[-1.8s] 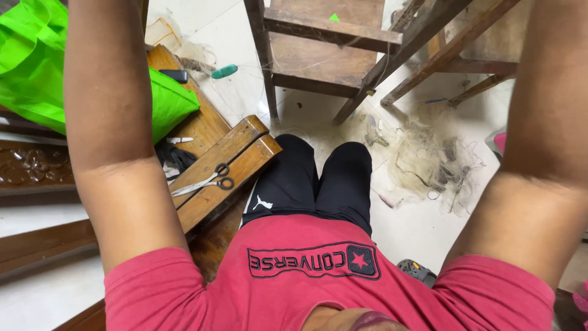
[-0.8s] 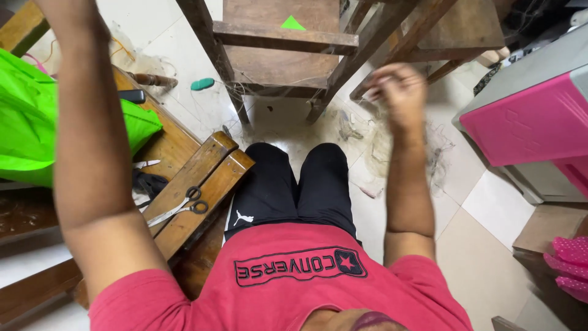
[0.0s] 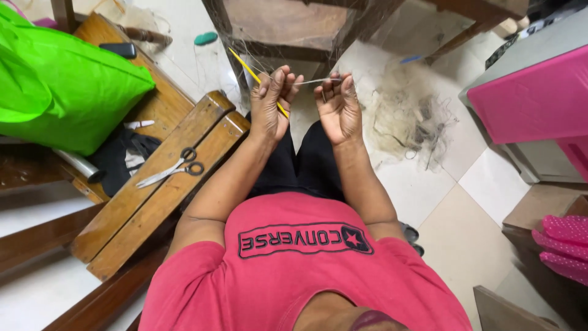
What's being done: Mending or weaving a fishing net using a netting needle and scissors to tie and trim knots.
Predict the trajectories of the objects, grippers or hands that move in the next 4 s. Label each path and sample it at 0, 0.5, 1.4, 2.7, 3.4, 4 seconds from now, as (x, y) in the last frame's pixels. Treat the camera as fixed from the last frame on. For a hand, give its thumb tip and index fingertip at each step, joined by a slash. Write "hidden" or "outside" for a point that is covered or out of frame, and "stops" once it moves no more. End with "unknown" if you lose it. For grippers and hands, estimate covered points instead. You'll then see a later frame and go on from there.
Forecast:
yellow netting needle: (259, 83) (234, 106) (221, 114) (215, 121) (203, 117) (210, 112)
clear fishing net with white edge cord: (303, 60) (279, 76) (268, 90) (256, 96) (251, 87) (268, 97)
left hand: (280, 74)/(269, 91) (259, 97)/(245, 116) (241, 107)/(228, 124) (241, 116)/(222, 130) (228, 111)/(210, 127) (232, 98)/(214, 117)
right hand: (348, 80)/(345, 73) (336, 86)/(334, 84) (292, 87)/(296, 88) (295, 94)/(293, 93) (290, 102)/(287, 99) (231, 161)/(229, 145)

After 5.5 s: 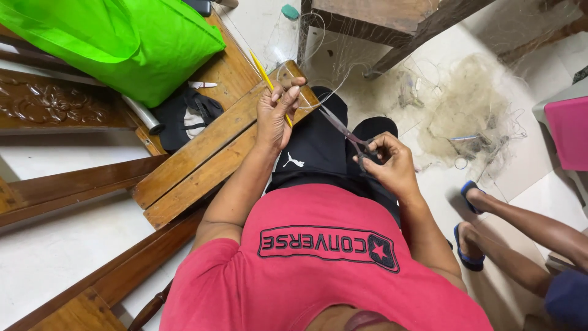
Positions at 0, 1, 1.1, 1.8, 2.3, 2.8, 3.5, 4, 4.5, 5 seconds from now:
black-handled scissors: (349, 135) (336, 123) (335, 123) (339, 121) (337, 118) (337, 119) (328, 136) stops
yellow netting needle: (271, 88) (279, 92) (280, 92) (272, 93) (273, 93) (273, 93) (273, 92) (291, 92) (293, 93) (290, 89)
clear fishing net with white edge cord: (335, 60) (326, 61) (327, 61) (323, 62) (318, 62) (317, 61) (317, 63) (329, 59) stops
left hand: (297, 89)/(277, 100) (310, 96)/(287, 107) (309, 96)/(287, 107) (303, 95)/(284, 114) (304, 97)/(287, 116) (303, 97)/(286, 116) (304, 96)/(285, 114) (322, 94)/(303, 115) stops
right hand: (360, 162)/(369, 152) (334, 143)/(348, 137) (334, 143)/(348, 137) (353, 136)/(369, 133) (353, 132)/(369, 134) (354, 132)/(367, 134) (341, 167)/(340, 160) (343, 164)/(336, 167) (338, 159)/(333, 165) (335, 158)/(333, 163)

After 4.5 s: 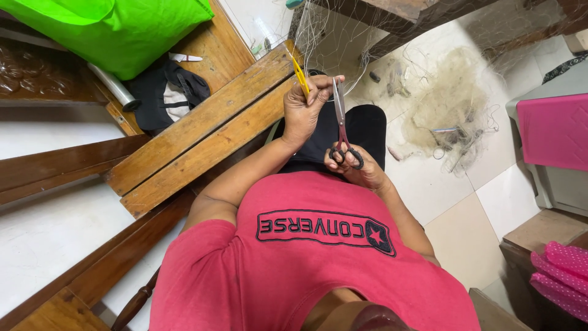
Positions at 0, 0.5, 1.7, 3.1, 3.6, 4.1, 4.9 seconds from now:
black-handled scissors: (342, 128) (340, 126) (231, 147) (221, 129) stops
yellow netting needle: (301, 79) (298, 75) (248, 111) (288, 108) (266, 121) (265, 125) (259, 128)
clear fishing net with white edge cord: (345, 46) (345, 46) (324, 94) (349, 111) (343, 116) (337, 114) (321, 102)
left hand: (335, 85)/(313, 105) (333, 84)/(310, 102) (255, 100)/(258, 99) (285, 96)/(302, 94) (252, 105)/(264, 117) (254, 111)/(265, 122) (259, 121)/(272, 125)
right hand: (346, 154)/(338, 159) (341, 152)/(337, 156) (277, 140)/(272, 111) (398, 151)/(398, 146) (374, 141)/(373, 133) (366, 134)/(365, 124) (336, 131)/(338, 104)

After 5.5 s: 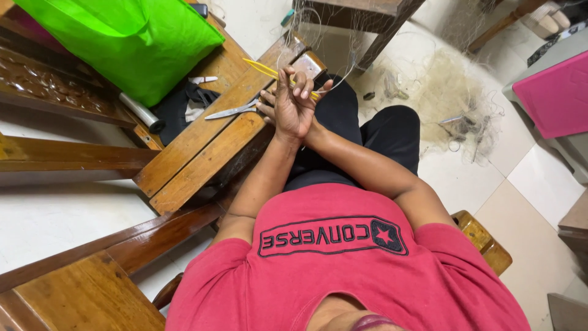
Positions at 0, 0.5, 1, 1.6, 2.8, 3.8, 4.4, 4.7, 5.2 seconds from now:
black-handled scissors: (243, 109) (252, 103) (350, 140) (374, 92) (348, 77) (336, 70) (327, 78) (338, 77) (211, 124)
clear fishing net with white edge cord: (335, 51) (330, 42) (324, 39) (325, 44) (328, 46) (324, 40) (321, 45) (319, 45) (328, 50)
left hand: (280, 74)/(293, 72) (276, 72)/(288, 68) (275, 73)/(289, 68) (280, 77)/(296, 75) (288, 81)/(304, 79) (281, 79)/(297, 76) (283, 80)/(298, 76) (279, 78)/(293, 74) (291, 77)/(305, 69)
right hand: (302, 113)/(303, 108) (302, 118)/(296, 113) (367, 149)/(360, 130) (396, 111)/(391, 90) (370, 88)/(383, 82) (369, 57)/(373, 79) (354, 69)/(361, 88) (360, 84)/(361, 74) (224, 121)/(228, 120)

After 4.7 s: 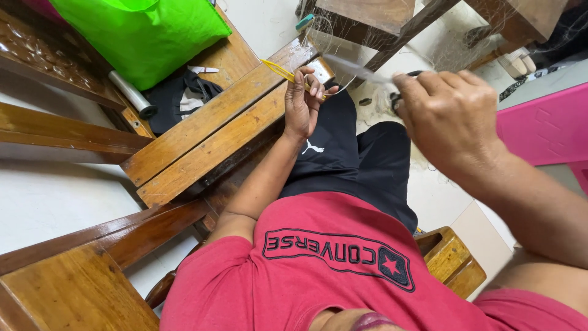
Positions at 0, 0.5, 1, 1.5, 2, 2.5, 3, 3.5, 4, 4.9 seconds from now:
black-handled scissors: (377, 80) (216, 113) stops
yellow netting needle: (290, 76) (302, 81) (285, 66) (378, 50) (380, 61) (360, 72) (400, 63) (385, 61) (370, 61) (357, 72)
left hand: (299, 75)/(313, 73) (308, 76)/(323, 70) (310, 78)/(325, 72) (316, 79)/(328, 71) (301, 81)/(286, 62) (338, 93)/(339, 87) (336, 94)/(337, 90) (333, 97)/(334, 64) (343, 92)/(346, 93) (335, 89)/(336, 91)
right hand: (392, 90)/(394, 80) (229, 112)/(232, 112) (281, 68)/(292, 36) (406, 27)/(391, 28) (387, 44)/(381, 50) (365, 54)/(357, 61) (416, 39)/(405, 44) (398, 41)/(387, 48) (379, 44)/(376, 37) (347, 74)/(341, 67)

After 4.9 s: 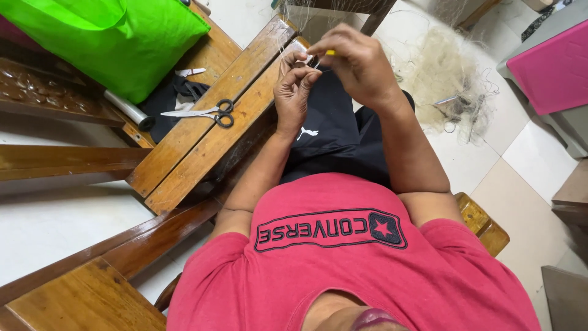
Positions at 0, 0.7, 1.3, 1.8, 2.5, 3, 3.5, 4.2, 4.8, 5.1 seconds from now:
yellow netting needle: (331, 53) (345, 54) (341, 53) (339, 55) (330, 61) (329, 60) (326, 60) (317, 25) (321, 37) (308, 42)
clear fishing net with white edge cord: (317, 37) (318, 39) (315, 38) (309, 33) (307, 29) (307, 27) (309, 27) (300, 32) (298, 37) (294, 40)
left hand: (315, 74)/(317, 75) (285, 67)/(274, 57) (283, 60)/(288, 55) (272, 62)/(272, 59) (273, 60)/(288, 63) (290, 58)/(280, 75) (294, 54)/(281, 72) (287, 58)/(272, 76) stops
right hand: (321, 57)/(312, 50) (320, 56)/(324, 57) (312, 51)/(315, 54) (308, 51)/(313, 57) (305, 56)/(309, 63) (304, 57)/(306, 59) (300, 59)/(299, 56) (316, 36)/(296, 27) (313, 26)/(302, 3) (301, 30)/(291, 6)

